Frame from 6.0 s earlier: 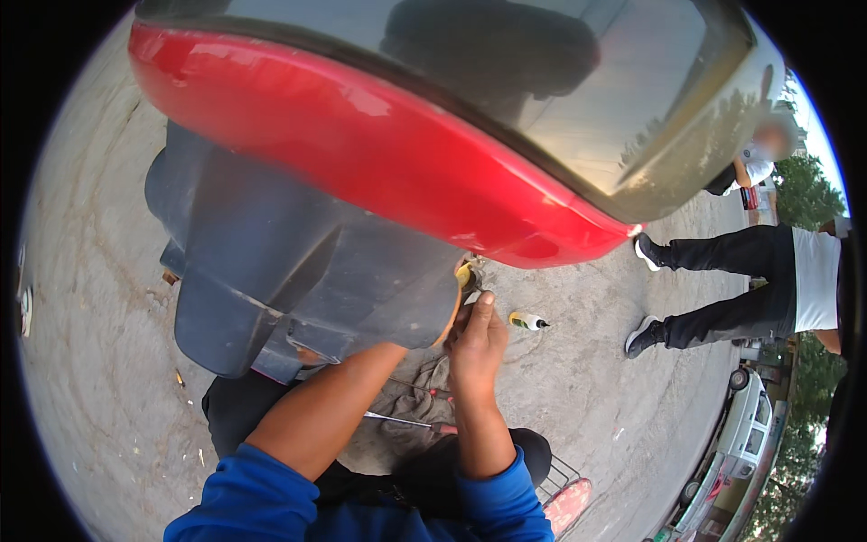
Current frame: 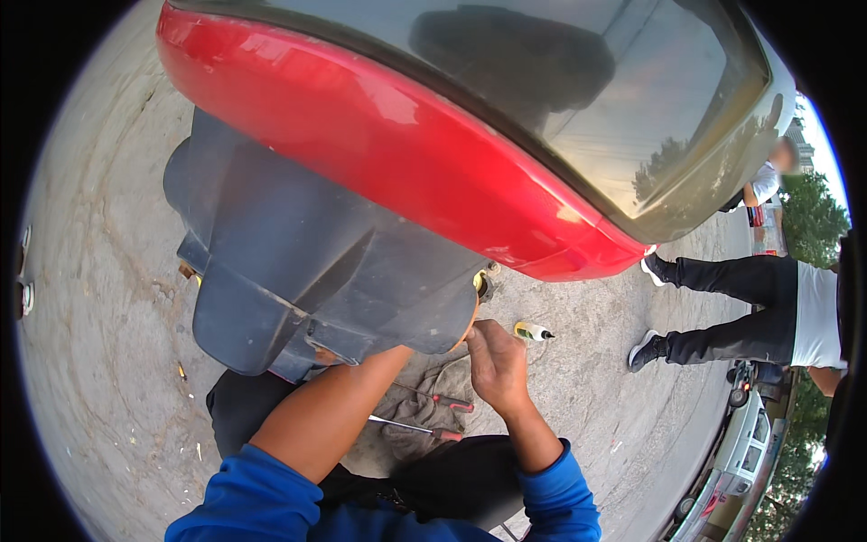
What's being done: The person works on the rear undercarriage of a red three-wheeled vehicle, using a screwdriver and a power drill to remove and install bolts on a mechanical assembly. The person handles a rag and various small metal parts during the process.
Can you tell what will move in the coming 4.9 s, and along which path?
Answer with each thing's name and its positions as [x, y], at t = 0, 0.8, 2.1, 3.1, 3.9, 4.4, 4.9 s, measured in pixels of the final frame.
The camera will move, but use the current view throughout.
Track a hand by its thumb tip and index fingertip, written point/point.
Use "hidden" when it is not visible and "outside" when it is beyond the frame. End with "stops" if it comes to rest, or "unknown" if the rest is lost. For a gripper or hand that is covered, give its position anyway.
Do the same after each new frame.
metal brake caliper: [484, 285] [482, 286] [461, 283] [434, 269] [443, 279] stops
red and black screwdriver: [446, 401] [446, 401] [446, 401] [436, 396] [478, 397] [482, 380] [526, 391]
left hand: [452, 269]/[445, 253] [470, 258]/[458, 246] [457, 322]/[458, 251] [446, 307]/[423, 251] [445, 311]/[415, 242] [434, 299]/[414, 239] [454, 307]/[416, 247]
right hand: [467, 331]/[466, 334] [478, 320]/[486, 333] [453, 331]/[461, 334] [443, 414]/[446, 405] [475, 409]/[474, 395] [478, 390]/[470, 380] [481, 398]/[467, 389]

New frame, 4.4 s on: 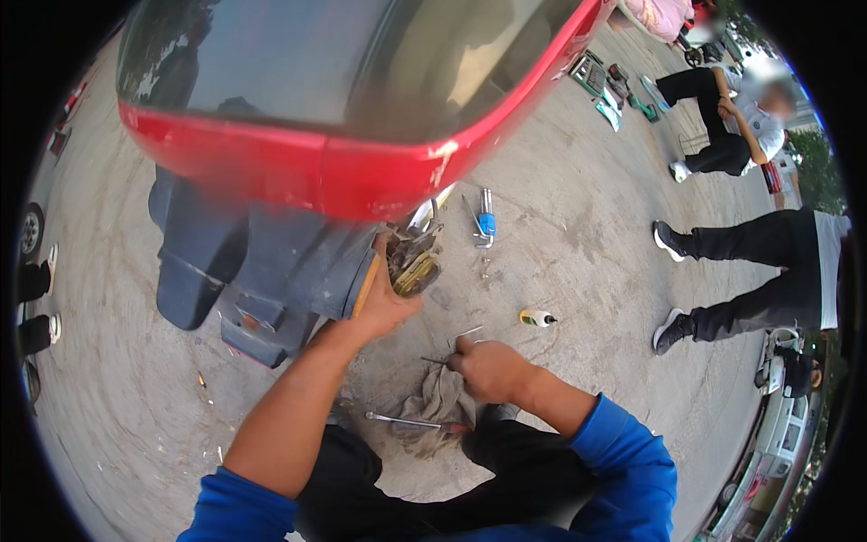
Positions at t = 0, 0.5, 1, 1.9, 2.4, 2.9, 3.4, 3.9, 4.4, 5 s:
metal brake caliper: [413, 264] [412, 264] [419, 264] [404, 281] [441, 280] [466, 274] [460, 274] stops
red and black screwdriver: [451, 363] [496, 371] [491, 361] [476, 364] [476, 364] hidden hidden hidden hidden hidden
thin metal pin: hidden hidden hidden hidden [490, 297] [475, 293] [471, 281] stops
left hand: [412, 289]/[385, 233] [429, 294]/[388, 240] [435, 277]/[416, 265] [361, 250]/[419, 263] [412, 256]/[441, 256] [436, 260]/[458, 250] [433, 252]/[457, 241] [436, 250]/[458, 240] stops
right hand: [471, 380]/[464, 370] [476, 388]/[460, 379] [451, 384]/[461, 384] [442, 319]/[445, 306] [496, 314]/[500, 296] [477, 296]/[487, 279] [481, 288]/[479, 275] stops

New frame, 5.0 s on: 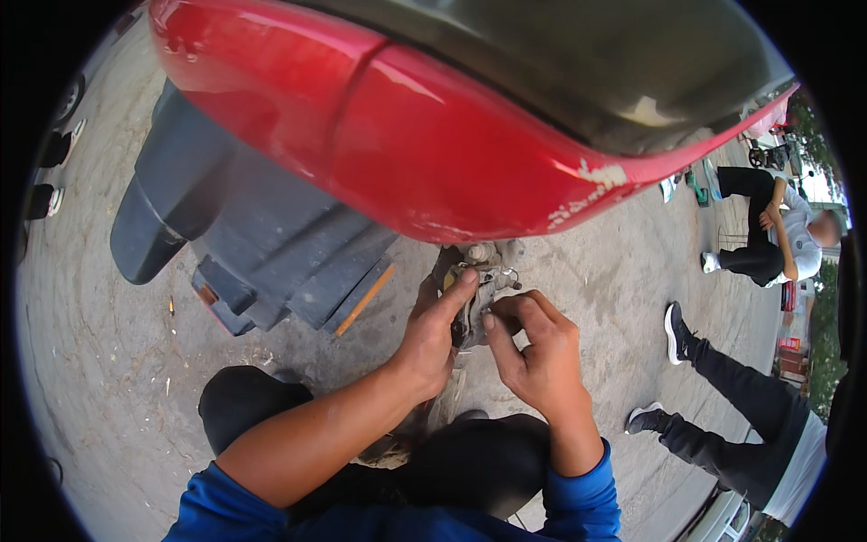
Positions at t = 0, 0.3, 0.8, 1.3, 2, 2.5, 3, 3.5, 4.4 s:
metal brake caliper: [475, 294] [476, 296] [479, 288] [484, 275] [479, 279] stops

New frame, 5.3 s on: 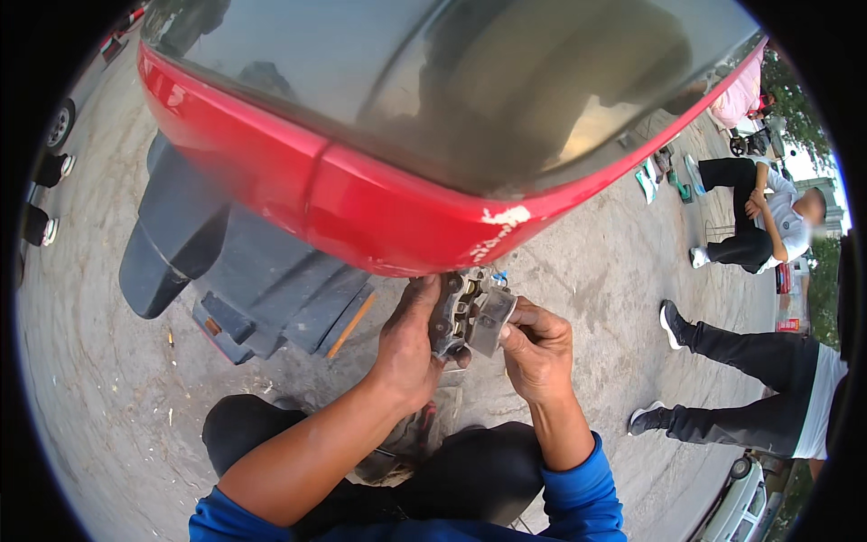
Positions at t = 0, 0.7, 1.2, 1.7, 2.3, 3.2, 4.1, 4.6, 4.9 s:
metal brake caliper: [457, 312] [453, 304] [453, 306] [461, 299] [462, 321] [461, 311] [452, 301] [448, 298] [445, 296]
left hand: [423, 271]/[460, 278] [480, 324]/[457, 274] [474, 333]/[452, 276] [475, 326]/[463, 273] [444, 301]/[456, 276] [439, 303]/[453, 279] [464, 301]/[457, 277] [454, 299]/[454, 275] [448, 292]/[452, 276]
right hand: [494, 329]/[495, 326] [497, 335]/[504, 331] [486, 334]/[491, 330] [488, 331]/[492, 321] [487, 328]/[492, 325] [484, 326]/[489, 323] [478, 328]/[487, 322] [472, 331]/[478, 317] [471, 327]/[474, 313]

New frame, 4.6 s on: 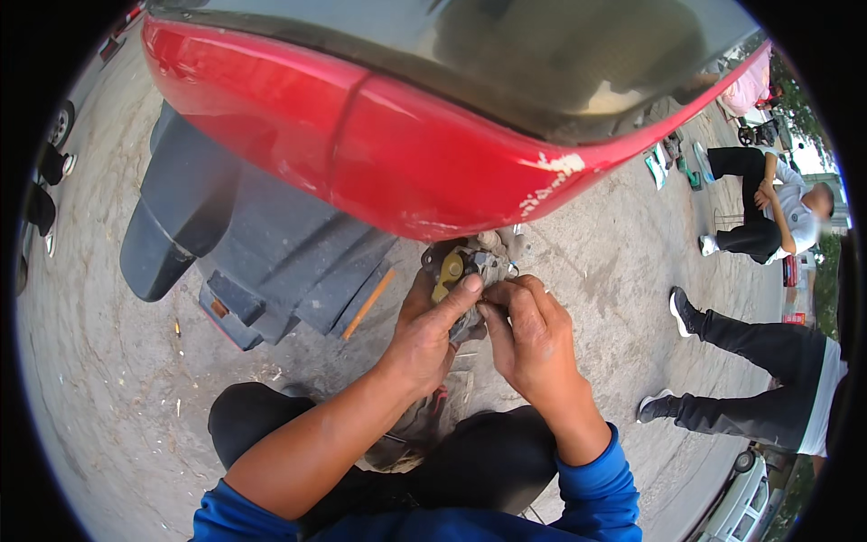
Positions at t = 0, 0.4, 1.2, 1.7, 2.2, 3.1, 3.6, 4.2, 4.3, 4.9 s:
metal brake caliper: [463, 278] [460, 276] [457, 266] [451, 267] [488, 257] [463, 270] [477, 271] [477, 270] [475, 270] [437, 307]
left hand: [470, 278]/[468, 256] [463, 272]/[466, 256] [454, 251]/[466, 245] [456, 258]/[469, 247] [482, 265]/[488, 260] [452, 254]/[464, 254] [439, 251]/[465, 244] [435, 254]/[466, 244] [434, 255]/[462, 242] [420, 269]/[444, 272]
right hand: [488, 312]/[494, 297] [487, 308]/[490, 294] [472, 282]/[483, 275] [479, 284]/[486, 280] [496, 286]/[502, 285] [480, 290]/[486, 287] [484, 289]/[491, 290] [487, 296]/[497, 295] [485, 297]/[494, 295] [527, 259]/[525, 268]

